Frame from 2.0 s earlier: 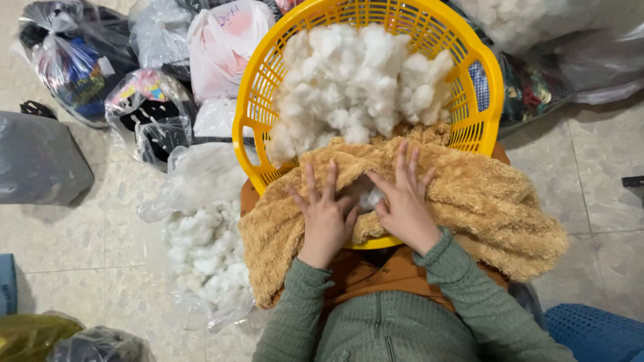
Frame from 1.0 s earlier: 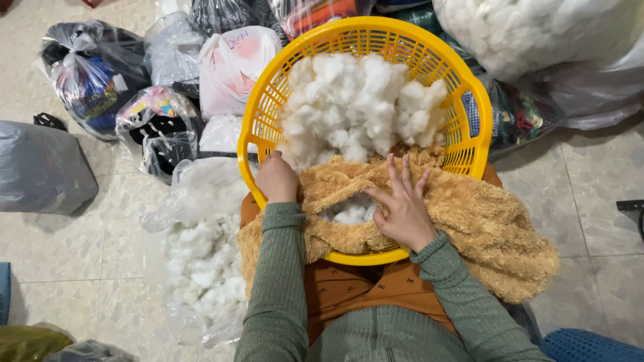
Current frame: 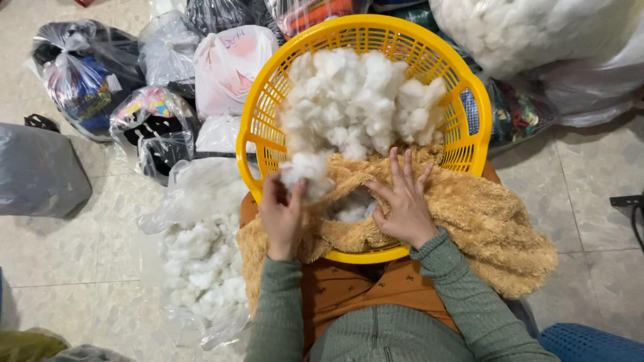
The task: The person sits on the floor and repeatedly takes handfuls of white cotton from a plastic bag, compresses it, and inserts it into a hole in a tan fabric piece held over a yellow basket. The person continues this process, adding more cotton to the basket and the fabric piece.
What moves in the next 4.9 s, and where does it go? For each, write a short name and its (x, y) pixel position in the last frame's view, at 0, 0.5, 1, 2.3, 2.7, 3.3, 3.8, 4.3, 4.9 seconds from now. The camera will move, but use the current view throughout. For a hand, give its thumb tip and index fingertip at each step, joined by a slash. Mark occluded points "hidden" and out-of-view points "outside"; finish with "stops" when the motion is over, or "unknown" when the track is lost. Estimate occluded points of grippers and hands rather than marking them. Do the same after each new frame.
white cotton tuft: (307, 174) (358, 194) hidden hidden hidden hidden hidden hidden hidden
white cotton tuft: hidden hidden hidden (307, 112) (295, 131) (354, 204) (360, 199) (360, 199) hidden
left hand: (304, 180)/(291, 170) (359, 217)/(362, 200) (363, 221)/(374, 207) (308, 128)/(292, 106) (287, 137)/(278, 133) (338, 214)/(345, 207) (366, 211)/(353, 183) (348, 204)/(338, 158) (322, 118)/(293, 97)

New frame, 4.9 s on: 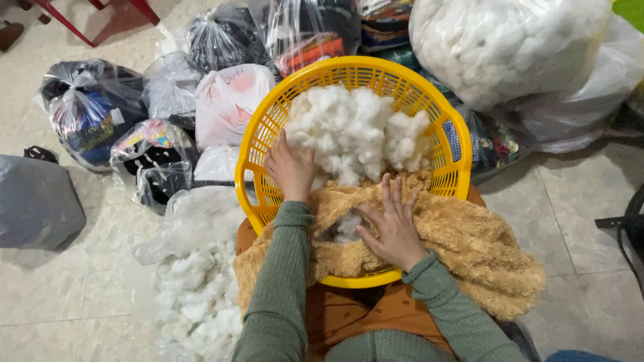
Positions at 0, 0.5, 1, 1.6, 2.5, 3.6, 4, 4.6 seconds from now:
white cotton tuft: (301, 146) (303, 164) (297, 194) (307, 202) (353, 230) (345, 232) (350, 232) hidden
left hand: (310, 151)/(283, 133) (289, 168)/(285, 166) (281, 212)/(279, 207) (349, 247)/(351, 238) (345, 248)/(345, 234) (327, 230)/(325, 187) (331, 225)/(316, 186) (345, 235)/(324, 190)
right hand: (357, 228)/(358, 208) (357, 228)/(357, 210) (361, 223)/(357, 209) (356, 229)/(360, 210) (365, 244)/(359, 216) (357, 237)/(358, 215) stops

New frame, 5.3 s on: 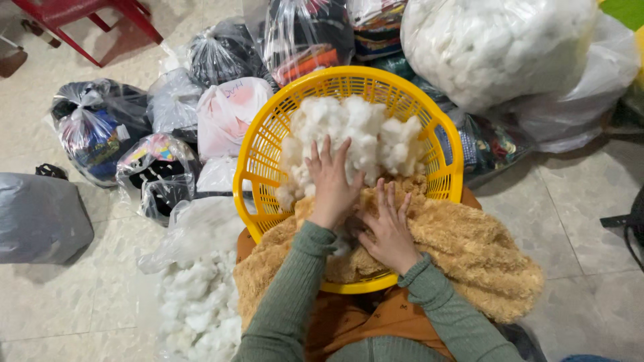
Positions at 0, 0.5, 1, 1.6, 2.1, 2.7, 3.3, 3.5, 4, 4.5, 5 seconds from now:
white cotton clump: (320, 119) (330, 110) (327, 126) (330, 227) (351, 232) (350, 228) (351, 232) (357, 226) (349, 234) (353, 234) (355, 233)
left hand: (362, 172)/(347, 137) (352, 124)/(322, 97) (326, 147)/(312, 133) (318, 245)/(310, 225) (344, 256)/(344, 243) (341, 236)/(324, 190) (346, 226)/(344, 217) (353, 240)/(354, 229) (338, 246)/(344, 234) (345, 241)/(341, 238) (343, 242)/(348, 239)

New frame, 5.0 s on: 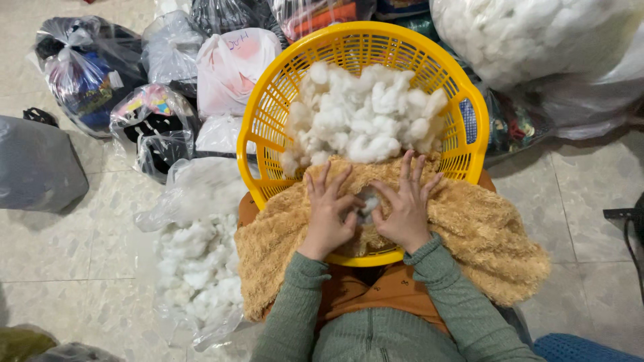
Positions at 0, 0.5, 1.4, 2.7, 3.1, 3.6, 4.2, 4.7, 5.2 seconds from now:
white cotton tuft: hidden (366, 150) (362, 145) (379, 198) hidden hidden hidden hidden hidden
small white cotton tuft: hidden hidden hidden hidden hidden (358, 136) (355, 195) hidden hidden
left hand: (354, 213)/(359, 210) (370, 218)/(377, 203) (366, 153)/(366, 150) (371, 191)/(354, 151) (373, 201)/(344, 154) (365, 145)/(354, 124) (351, 205)/(344, 203) (374, 200)/(369, 200) (391, 146)/(383, 122)

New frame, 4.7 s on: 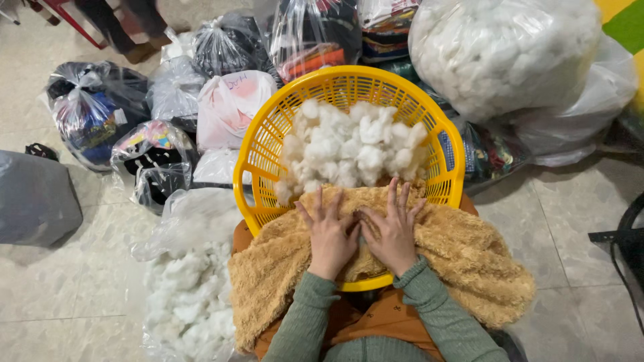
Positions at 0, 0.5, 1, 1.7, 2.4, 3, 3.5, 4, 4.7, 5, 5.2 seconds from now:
small white cotton tuft: hidden (372, 161) (347, 171) hidden hidden hidden hidden hidden hidden hidden hidden
long white cotton clump: hidden hidden hidden hidden hidden hidden hidden (321, 154) (323, 154) (317, 196) (316, 209)
left hand: (359, 223)/(355, 223) (373, 172)/(365, 150) (355, 170)/(351, 162) (358, 231)/(365, 222) (352, 218)/(348, 181) (343, 230)/(336, 200) (345, 238)/(326, 193) (345, 199)/(329, 170) (316, 168)/(312, 155) (309, 212)/(309, 200) (314, 223)/(312, 213)
right hand: (362, 222)/(363, 210) (367, 222)/(366, 209) (368, 220)/(366, 209) (362, 221)/(364, 210) (362, 225)/(369, 196) (368, 229)/(376, 187) (360, 229)/(363, 191) (358, 228)/(367, 187) (370, 215)/(376, 183) (381, 215)/(376, 184) (383, 215)/(376, 185)

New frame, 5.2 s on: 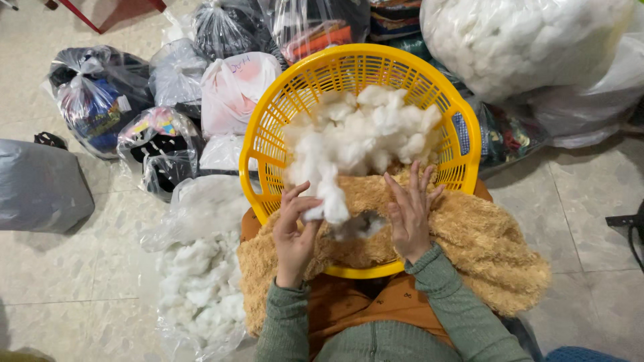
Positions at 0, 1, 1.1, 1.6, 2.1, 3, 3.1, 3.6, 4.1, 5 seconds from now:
long white cotton clump: (327, 199) (357, 206) (359, 206) (353, 201) (360, 208) (365, 213) (365, 214) (369, 219) (362, 225) (365, 225)
left hand: (324, 213)/(322, 203) (357, 226)/(366, 196) (355, 224)/(368, 200) (366, 248)/(371, 241) (364, 228)/(363, 221) (359, 225)/(363, 210) (361, 234)/(363, 218) (385, 237)/(370, 234) (362, 218)/(341, 213) (351, 213)/(326, 173)
right hand: (396, 205)/(388, 173) (373, 215)/(384, 170) (375, 215)/(384, 170) (366, 213)/(372, 184) (375, 213)/(375, 210) (376, 217)/(376, 199) (377, 217)/(376, 196) (380, 202)/(385, 206) (381, 200)/(386, 203) (373, 212)/(385, 182)

